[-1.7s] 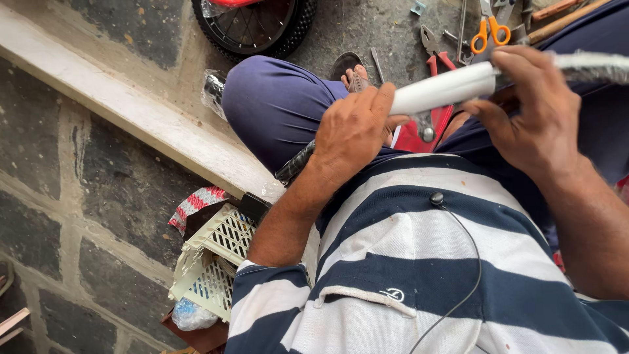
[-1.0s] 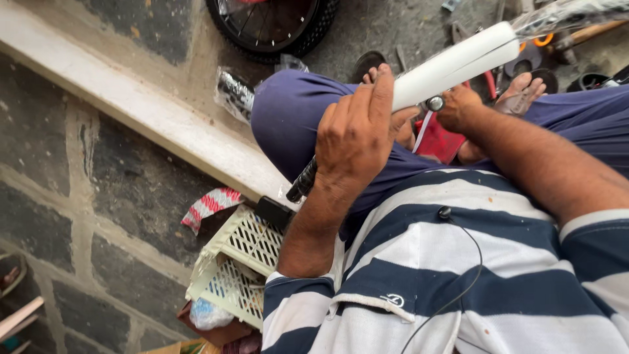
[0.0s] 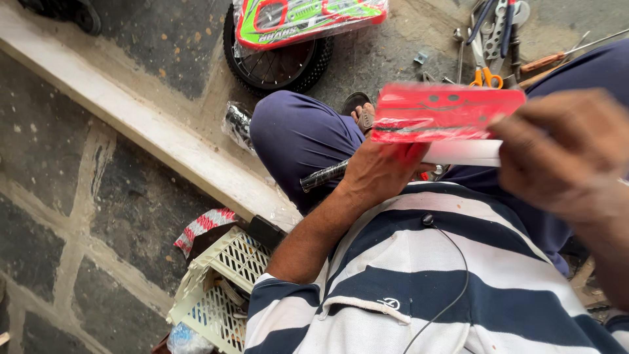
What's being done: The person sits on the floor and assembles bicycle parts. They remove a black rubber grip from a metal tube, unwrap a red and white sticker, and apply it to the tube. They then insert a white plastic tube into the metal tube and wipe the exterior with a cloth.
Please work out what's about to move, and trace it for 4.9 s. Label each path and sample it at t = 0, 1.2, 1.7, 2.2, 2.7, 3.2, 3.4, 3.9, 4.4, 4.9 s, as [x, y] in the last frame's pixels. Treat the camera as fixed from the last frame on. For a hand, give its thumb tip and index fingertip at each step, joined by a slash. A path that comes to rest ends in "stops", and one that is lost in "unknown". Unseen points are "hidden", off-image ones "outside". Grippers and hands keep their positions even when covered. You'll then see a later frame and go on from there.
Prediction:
red smiley pad cover: [447, 114] [452, 145] [452, 148] [453, 159] [461, 149] [450, 137] [448, 135] [441, 142] [434, 145] [444, 148]
clear plastic wrapping: hidden [575, 153] [590, 162] [538, 156] [540, 153] [566, 160] [564, 159] [569, 159] [570, 159] [582, 163]
left hand: [434, 171]/[428, 134] [419, 154]/[418, 119] [422, 164]/[421, 129] [428, 152]/[429, 125] [425, 160]/[431, 146] [422, 147]/[422, 130] [416, 135]/[415, 130] [409, 145]/[413, 139] [407, 161]/[409, 149] [426, 172]/[420, 141]
right hand: [522, 140]/[508, 125] [486, 174]/[481, 165] [462, 173]/[478, 124] [433, 148]/[432, 131] [434, 111]/[435, 132] [445, 175]/[433, 154] [440, 169]/[430, 147] [440, 157]/[439, 144] [439, 158]/[448, 148] [454, 161]/[478, 144]

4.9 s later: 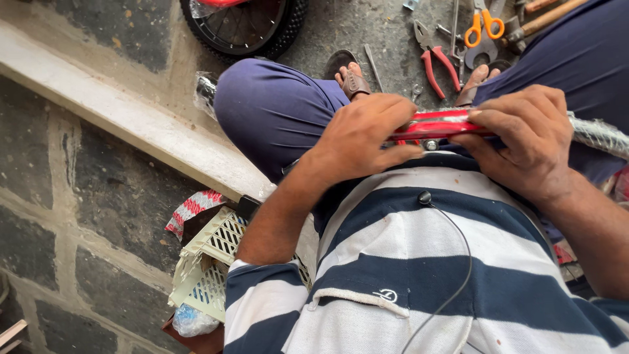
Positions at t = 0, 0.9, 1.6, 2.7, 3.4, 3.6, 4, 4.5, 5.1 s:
black bicycle handlebar: [430, 143] [438, 141] [434, 139] [453, 136] [457, 135] [457, 136] [454, 132] [453, 132] [437, 125]
red smiley pad cover: [439, 124] [458, 121] [452, 118] [462, 127] [468, 128] [468, 128] [456, 130] [467, 128] [447, 125]
clear plastic wrapping: [599, 136] [606, 137] [628, 143] outside outside outside [539, 128] outside hidden
left hand: [419, 152]/[411, 118] [422, 139]/[442, 124] [420, 151]/[410, 133] [425, 143]/[430, 119] [437, 128]/[436, 122] [438, 126]/[436, 121] [447, 155]/[432, 100] [461, 153]/[436, 123] [396, 158]/[394, 99]
right hand: [451, 138]/[477, 118] [459, 134]/[473, 126] [480, 136]/[505, 133] [497, 160]/[521, 121] [495, 153]/[524, 109] [495, 159]/[523, 111] [515, 147]/[555, 118] [506, 181]/[527, 104] [483, 142]/[507, 99]

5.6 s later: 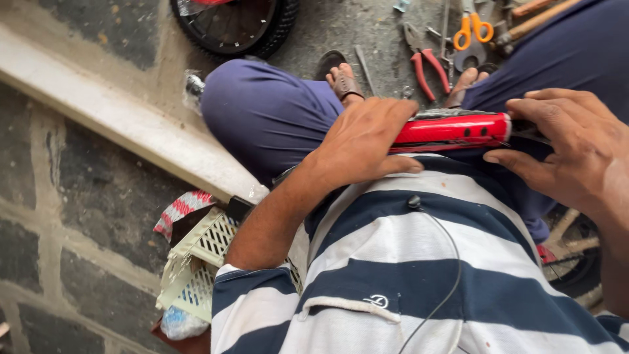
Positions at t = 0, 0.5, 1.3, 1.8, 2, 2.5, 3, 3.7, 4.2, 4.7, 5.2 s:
black bicycle handlebar: [442, 132] [457, 143] [463, 139] [433, 138] [427, 138] [425, 136] [414, 29] outside outside [468, 75] [403, 40]
red smiley pad cover: [448, 131] [469, 141] [473, 139] [432, 133] [429, 132] [428, 130] [424, 5] outside [454, 14] [419, 59] [384, 104]
clear plastic wrapping: hidden hidden hidden hidden hidden [602, 149] outside outside outside [561, 53] [429, 8]
left hand: [421, 168]/[415, 106] [457, 170]/[439, 133] [464, 160]/[455, 129] [389, 159]/[398, 125] [393, 155]/[404, 125] [400, 166]/[415, 113] [391, 73]/[394, 4] [468, 47]/outside [374, 107]/[361, 79] [515, 121]/[541, 29] [427, 54]/[414, 27]
right hand: [493, 154]/[516, 105] [512, 145]/[512, 127] [513, 137]/[517, 111] [495, 142]/[497, 116] [481, 157]/[486, 96] [474, 130]/[460, 102] [501, 100]/[552, 51] outside outside [402, 44]/[410, 19] outside

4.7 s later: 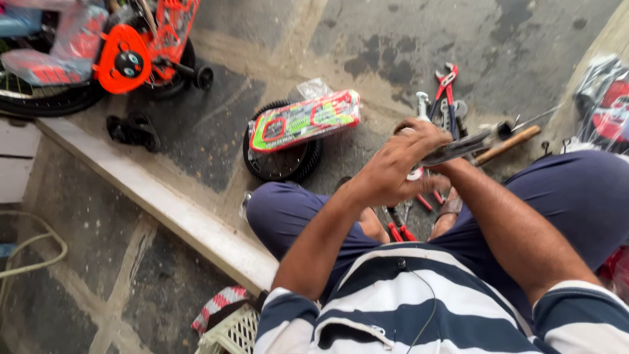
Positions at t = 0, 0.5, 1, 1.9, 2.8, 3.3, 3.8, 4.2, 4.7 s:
black bicycle handlebar: [432, 167] [385, 147] [385, 154] [395, 156] [380, 136] [382, 157] [392, 161] [390, 160] [383, 160]
red smiley pad cover: [400, 158] [377, 185] hidden hidden hidden hidden hidden hidden hidden
clear plastic wrapping: [460, 149] [399, 129] [393, 144] [407, 163] [373, 117] [379, 138] [385, 141] [383, 136] [372, 137]
left hand: [446, 187]/[448, 138] [397, 153]/[390, 139] [392, 160]/[384, 144] [409, 187]/[411, 169] [384, 135]/[375, 119] [362, 130]/[358, 89] [365, 132]/[372, 111] [362, 133]/[366, 109] [350, 133]/[351, 127]
right hand: [394, 151]/[398, 136] [427, 109]/[421, 98] [420, 136]/[405, 125] [420, 125]/[416, 119] [384, 159]/[378, 134] [384, 180]/[377, 172] [392, 188]/[389, 186] [389, 181]/[387, 179] [378, 179]/[377, 176]

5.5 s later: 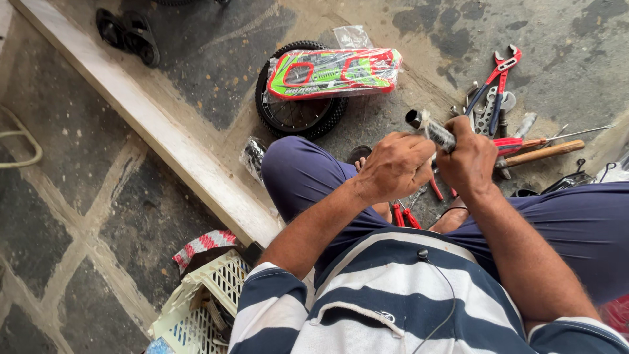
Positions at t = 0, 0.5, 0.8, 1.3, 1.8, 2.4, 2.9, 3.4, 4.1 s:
black bicycle handlebar: [447, 146] [447, 144] [420, 149] [418, 154] [414, 154] [409, 131] [415, 129] [424, 130] [412, 148]
red smiley pad cover: [501, 147] [501, 150] [451, 153] [425, 174] [440, 178] [458, 182] [460, 177] [465, 180] [473, 184]
clear plastic wrapping: [437, 135] [439, 132] [414, 137] [426, 151] [414, 155] [394, 117] [409, 116] [421, 121] [411, 140]
left hand: [427, 165]/[422, 159] [430, 140]/[431, 111] [423, 144]/[423, 123] [430, 164]/[426, 142] [418, 152]/[425, 132] [425, 129]/[392, 115] [401, 107]/[400, 111] [391, 101]/[406, 98] [398, 107]/[408, 115]
right hand: [442, 136]/[448, 129] [435, 138]/[448, 130] [439, 151]/[443, 127] [436, 151]/[434, 140] [416, 173]/[421, 166] [401, 145]/[406, 137] [410, 132]/[418, 121] [402, 145]/[413, 127] [399, 158]/[409, 143]

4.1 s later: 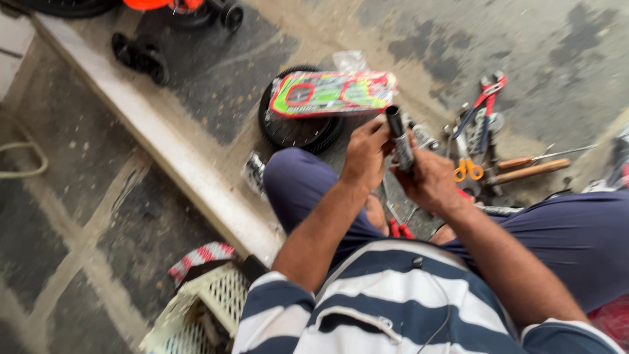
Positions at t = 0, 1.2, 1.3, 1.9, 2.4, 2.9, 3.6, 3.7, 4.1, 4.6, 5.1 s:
black bicycle handlebar: [405, 159] [399, 160] [408, 166] [431, 154] [412, 148] [424, 141] [402, 160] [413, 160] [420, 159] [425, 158] [421, 144]
red smiley pad cover: [462, 195] [417, 197] [401, 209] [416, 203] [428, 198] [400, 210] [436, 185] [406, 208] hidden hidden hidden
clear plastic wrapping: [404, 151] [402, 146] [413, 160] [426, 158] [411, 156] [412, 151] [395, 133] [401, 141] [394, 145] [415, 189] [425, 194]
left hand: [391, 121]/[401, 129] [405, 161]/[414, 171] [420, 182]/[419, 167] [438, 166]/[428, 145] [419, 147]/[413, 127] [418, 138]/[419, 122] [399, 135]/[401, 133] [402, 134]/[407, 135] [385, 137]/[393, 147] [427, 183]/[422, 185] [428, 194]/[426, 183]
right hand: [393, 169]/[401, 155] [428, 168]/[430, 141] [430, 158]/[423, 130] [423, 182]/[434, 187] [424, 173]/[439, 142] [405, 159]/[412, 147] [385, 185]/[395, 172] [394, 177]/[398, 163] [409, 176]/[406, 168] [414, 172]/[414, 160] [411, 186]/[409, 177]

